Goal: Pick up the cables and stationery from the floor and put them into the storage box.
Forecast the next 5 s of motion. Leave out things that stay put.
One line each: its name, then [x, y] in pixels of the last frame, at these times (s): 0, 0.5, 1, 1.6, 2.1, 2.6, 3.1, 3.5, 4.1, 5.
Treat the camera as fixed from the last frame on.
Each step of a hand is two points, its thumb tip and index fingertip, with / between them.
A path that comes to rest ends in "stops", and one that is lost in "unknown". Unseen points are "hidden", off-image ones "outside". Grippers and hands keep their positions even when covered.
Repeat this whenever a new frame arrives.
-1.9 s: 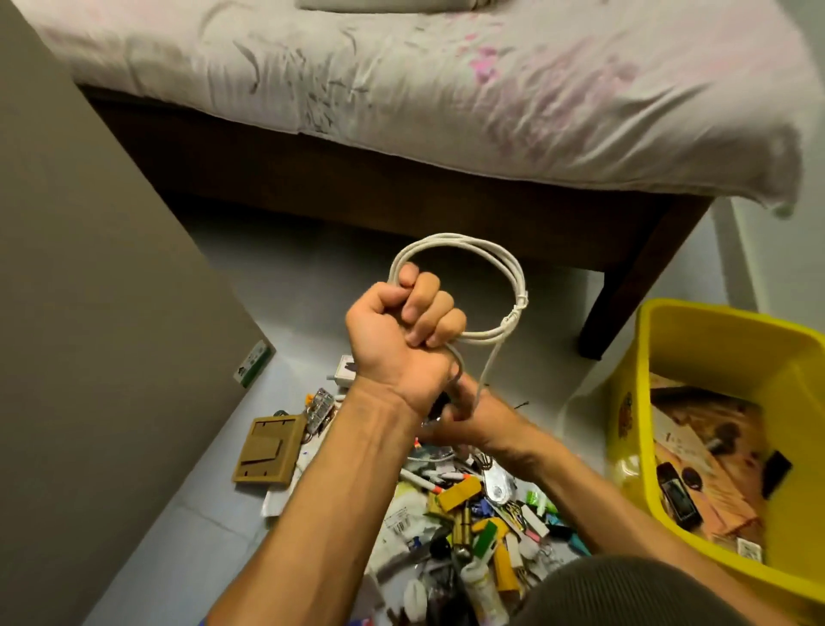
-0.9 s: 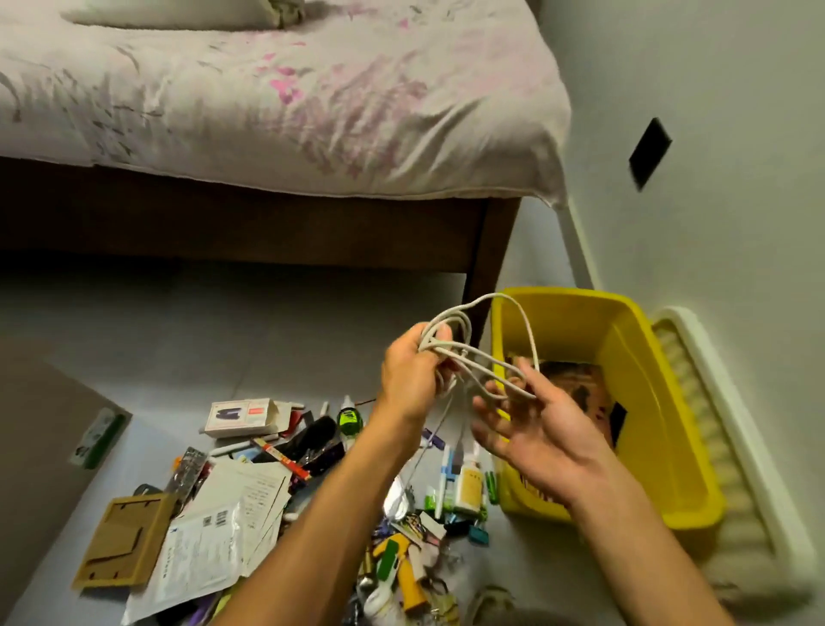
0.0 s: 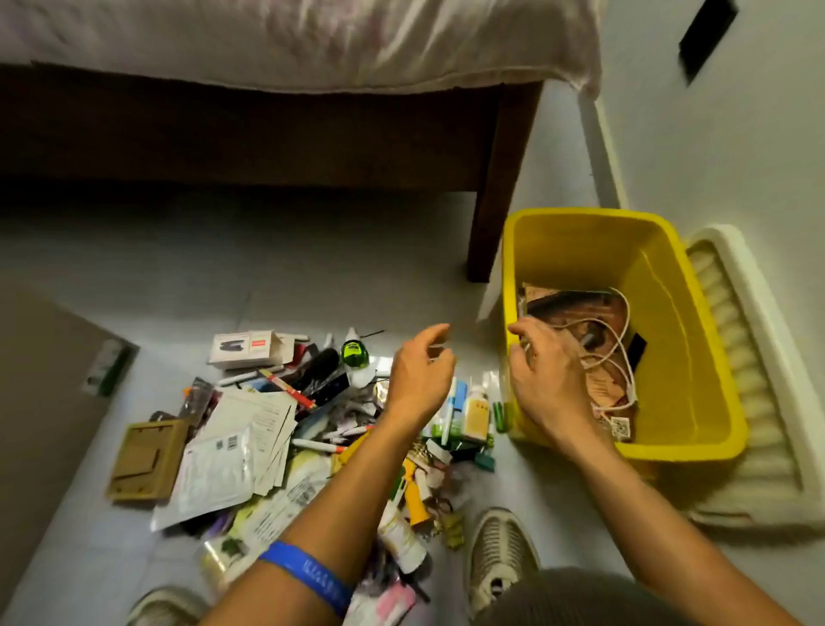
handful of yellow blocks and markers: [347, 466] [347, 466] [347, 466] [359, 463] [360, 440] [561, 346] [564, 345] [564, 345] [564, 345] hidden
stack of postcards and papers: [239, 445] [239, 445] [239, 445] [239, 445] [239, 445] [239, 445] [239, 445] [221, 444] [344, 375] [549, 258]
black pouch with red wrapped chopsticks: [309, 374] [309, 374] [309, 374] [309, 374] [309, 374] [309, 374] [309, 374] [302, 379] [292, 376] [600, 363]
left hand: [439, 360]/[441, 335] [316, 464]/[318, 444] [325, 465]/[325, 461] [354, 472]/[331, 446] [331, 425]/[348, 433] [520, 291]/[542, 306] [357, 353]/[365, 345] [304, 450]/[272, 387] [250, 424]/[254, 365] [530, 259]/[504, 236]
right hand: [507, 350]/[501, 334] [405, 454]/[403, 438] [401, 455]/[392, 454] [357, 474]/[364, 463] [349, 438]/[345, 439] [580, 340]/[574, 332] [366, 375]/[356, 353] [284, 403]/[299, 357] [303, 388]/[299, 358] [615, 357]/[622, 335]

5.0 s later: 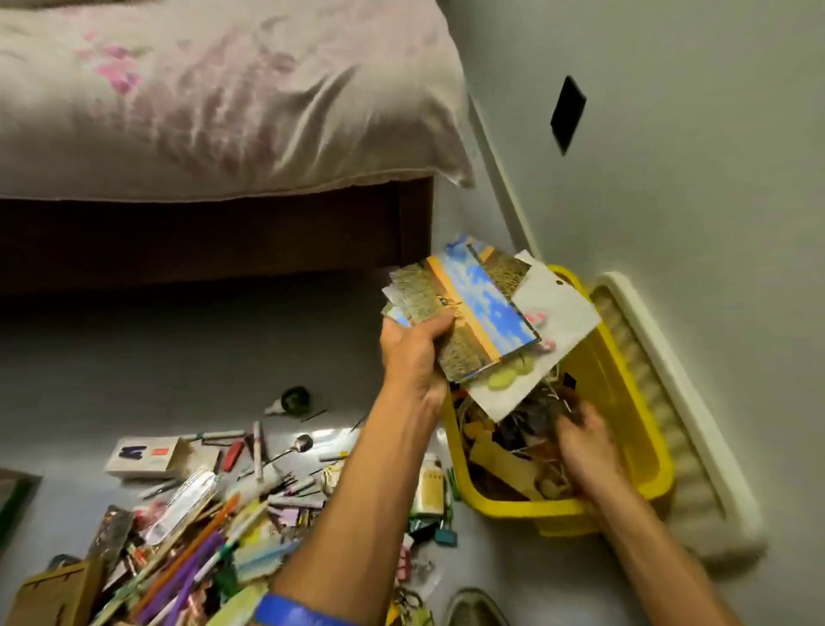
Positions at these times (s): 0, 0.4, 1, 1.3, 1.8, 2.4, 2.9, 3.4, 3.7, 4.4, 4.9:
stack of postcards and papers: [483, 316] [531, 391] stops
small white stapler box: [144, 457] [144, 457] [110, 453] [166, 450] [181, 533] [101, 485] [495, 373] [437, 415] stops
small green bottle: [293, 401] [293, 401] [286, 413] [293, 426] [308, 451] [335, 500] [553, 426] [564, 475] stops
small white jar with marker: hidden hidden [258, 486] [258, 486] [257, 517] [294, 436] [524, 346] [475, 343] stops
wrapped wooden chopsticks: hidden [169, 545] [169, 545] [169, 545] [169, 545] [169, 545] [169, 545] [169, 545] [338, 432] [193, 432] hidden
long orange stick packet: hidden hidden hidden hidden [172, 523] [172, 523] [172, 523] [172, 523] [165, 514] [177, 566] [186, 547]
bunch of white markers: hidden hidden hidden hidden [185, 482] [185, 482] [185, 482] [185, 482] [185, 482] [191, 463] [190, 485]
left hand: [459, 328]/[433, 306] [364, 417]/[348, 393] [174, 476]/[172, 422] [188, 466]/[168, 451] [224, 529]/[216, 514] [155, 440]/[168, 439] [496, 315]/[464, 309] [309, 461]/[308, 445] [208, 495]/[187, 487] [120, 543]/[88, 527] [160, 571]/[145, 567]
right hand: [554, 408]/[558, 384] [428, 440]/[422, 437] [288, 423]/[284, 406] [243, 444]/[263, 436] [243, 537]/[241, 515] [285, 450]/[291, 457] [516, 350]/[517, 342] [345, 463]/[338, 437] [328, 473]/[328, 429] [194, 450]/[202, 447] [183, 500]/[198, 493]

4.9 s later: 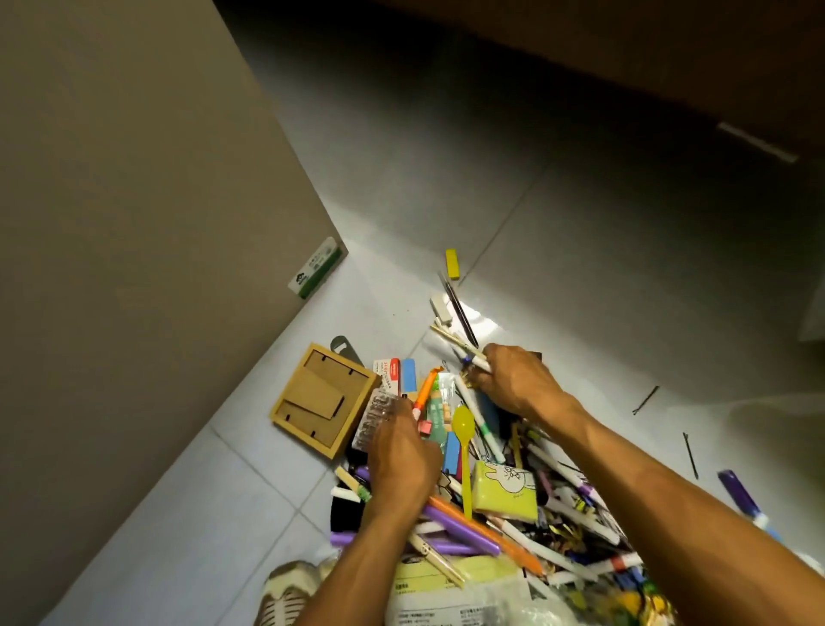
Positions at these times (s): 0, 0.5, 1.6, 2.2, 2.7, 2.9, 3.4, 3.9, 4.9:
long orange stick packet: [423, 394] [446, 315] outside outside hidden hidden hidden hidden hidden
bunch of white markers: [464, 348] [479, 421] outside outside hidden hidden hidden hidden hidden
bunch of purple straws and pens: [445, 529] [445, 529] [445, 529] [445, 529] [445, 529] [397, 516] [476, 543] outside outside
yellow tissue pack with orange straw and pens: [504, 490] [504, 490] [504, 490] [504, 490] [504, 490] [502, 505] [645, 476] outside outside
left hand: [428, 426]/[417, 410] [462, 335]/[444, 331] outside outside [499, 592]/[484, 460] [495, 536]/[481, 462] [490, 469]/[508, 480] outside outside
right hand: [467, 368]/[482, 371] [475, 453]/[489, 436] outside outside [515, 550]/[556, 453] [492, 545]/[513, 476] [598, 524]/[590, 492] outside outside

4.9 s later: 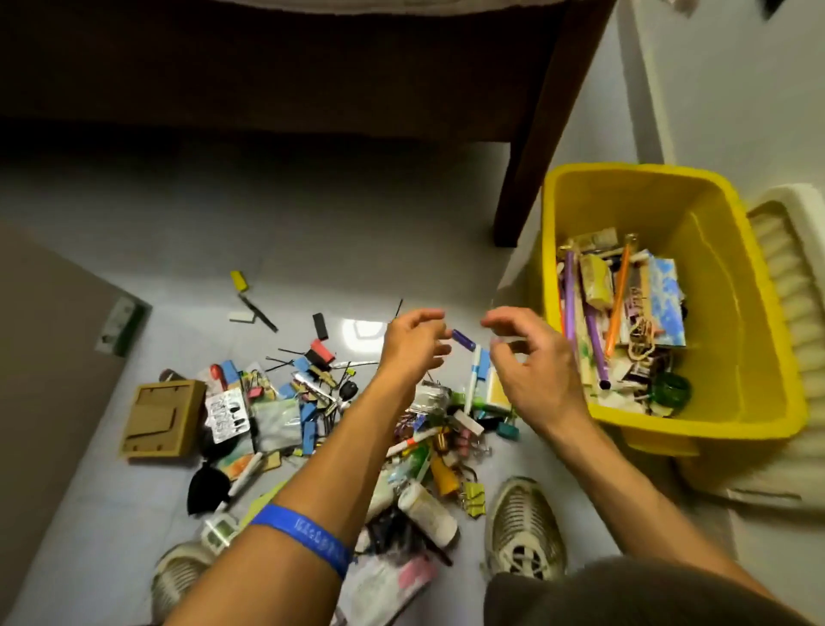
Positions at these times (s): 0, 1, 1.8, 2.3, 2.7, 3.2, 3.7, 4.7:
clear plastic cutlery case: hidden [383, 406] [386, 396] [515, 286] [625, 344] [625, 344] [625, 344] hidden
yellow-labelled bottle with marker and green packet: [496, 387] [441, 391] [433, 394] [629, 317] [637, 405] stops
handful of blue, green and black blocks: hidden hidden hidden hidden hidden [356, 400] [378, 404] [400, 405]
handful of yellow, white, red and black blocks: hidden hidden hidden hidden hidden [476, 425] [439, 416] [461, 388]
left hand: [437, 338]/[444, 326] [382, 401]/[384, 405] [395, 400]/[393, 399] [563, 287]/[570, 298] [436, 348]/[439, 338] [368, 418]/[362, 398] [387, 395]/[387, 416] [398, 398]/[411, 395]
right hand: [487, 349]/[473, 332] [426, 403]/[434, 373] [409, 400]/[419, 388] [592, 310]/[609, 290] [537, 350]/[524, 330] [476, 431]/[469, 416] [430, 418]/[436, 412] [447, 392]/[445, 370]

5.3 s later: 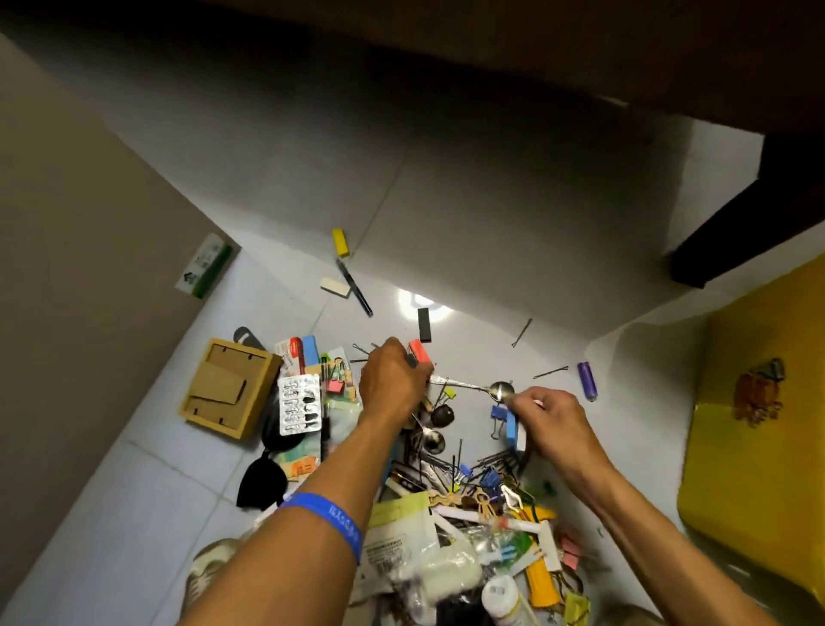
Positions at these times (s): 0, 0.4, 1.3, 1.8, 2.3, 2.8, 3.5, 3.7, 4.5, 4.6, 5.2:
handful of blue, green and black blocks: [410, 359] [406, 372] [398, 400] [384, 387] [343, 359] [320, 356] [317, 342] [308, 354] [308, 363] [323, 358] outside
handful of yellow, white, red and black blocks: [516, 426] [492, 350] [461, 315] [460, 362] [432, 339] [388, 353] [340, 239] [363, 255] [346, 309] [365, 310] outside
left hand: [431, 360]/[411, 361] [415, 379]/[406, 368] [401, 392]/[383, 383] [395, 385]/[390, 385] [329, 331]/[334, 325] [324, 351]/[306, 346] [297, 322]/[296, 318] [295, 315]/[296, 319] [293, 315]/[291, 321] [304, 307]/[301, 314] outside
right hand: [503, 392]/[508, 415] [480, 331]/[467, 335] [447, 324]/[448, 315] [435, 360]/[442, 362] [413, 338]/[423, 340] [354, 352]/[362, 348] [331, 243]/[335, 246] [356, 263]/[358, 262] [335, 318]/[346, 323] [337, 303]/[343, 314] outside

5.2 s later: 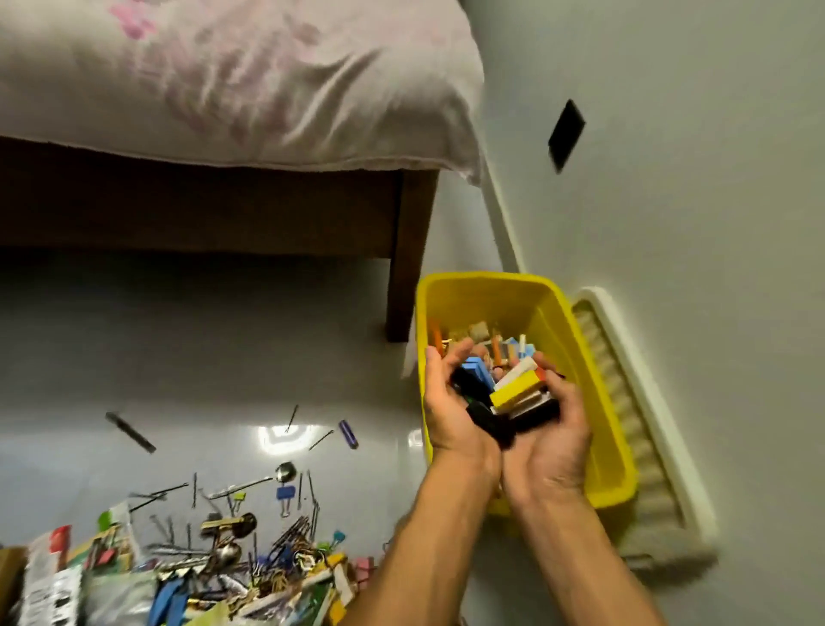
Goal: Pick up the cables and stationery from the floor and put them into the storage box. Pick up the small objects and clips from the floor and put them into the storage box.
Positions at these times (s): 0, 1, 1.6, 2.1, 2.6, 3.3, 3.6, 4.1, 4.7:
handful of blue, green and black blocks: [476, 391] [516, 465] [516, 465] [516, 465] hidden hidden hidden hidden hidden
handful of yellow, white, red and black blocks: [522, 392] [463, 456] [463, 456] hidden hidden hidden hidden hidden hidden
pale item in clear plastic bag: outside outside [280, 477] [467, 335] [467, 335] [467, 335] [467, 335] [467, 335] hidden
white pill bottle: outside outside outside [527, 437] [527, 437] [527, 437] [527, 437] [527, 437] hidden
white and yellow paper packet: outside outside outside outside outside [420, 375] [516, 339] [516, 339] hidden
white marker pen: hidden [297, 574] [297, 574] [297, 574] [269, 578] [501, 422] [504, 432] hidden hidden
yellow-orange plastic tool: [340, 594] [340, 594] [340, 594] [340, 594] [340, 594] [340, 594] [340, 594] [340, 594] outside
left hand: [439, 341]/[481, 339] outside/[251, 592] [292, 498]/[259, 483] [211, 563]/[205, 534] outside [373, 389]/[380, 389] [290, 486]/[299, 480] outside/[250, 580] outside
right hand: [535, 367]/[528, 348] outside/[315, 558] outside [373, 556]/[369, 540] [290, 597]/[287, 573] [494, 420]/[479, 401] [428, 443]/[423, 417] [334, 588]/[332, 534] outside

